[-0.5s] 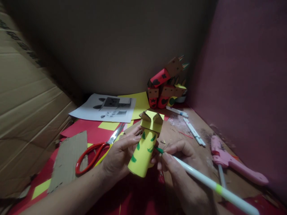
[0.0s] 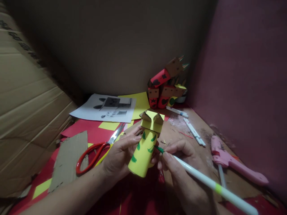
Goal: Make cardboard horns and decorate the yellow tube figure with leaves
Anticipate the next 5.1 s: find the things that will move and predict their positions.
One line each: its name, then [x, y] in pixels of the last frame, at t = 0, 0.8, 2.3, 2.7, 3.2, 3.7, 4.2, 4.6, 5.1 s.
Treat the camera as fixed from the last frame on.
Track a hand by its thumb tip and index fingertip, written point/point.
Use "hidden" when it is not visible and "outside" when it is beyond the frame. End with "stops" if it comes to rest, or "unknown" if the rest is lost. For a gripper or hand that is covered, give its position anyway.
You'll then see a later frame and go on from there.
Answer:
right hand: [166, 154]/[166, 156] [165, 153]/[166, 155] [164, 154]/[165, 157] [163, 153]/[164, 155] [163, 152]/[163, 155] [161, 157]/[163, 160] [163, 154]/[163, 157] [163, 151]/[163, 155] [160, 155]/[163, 159]

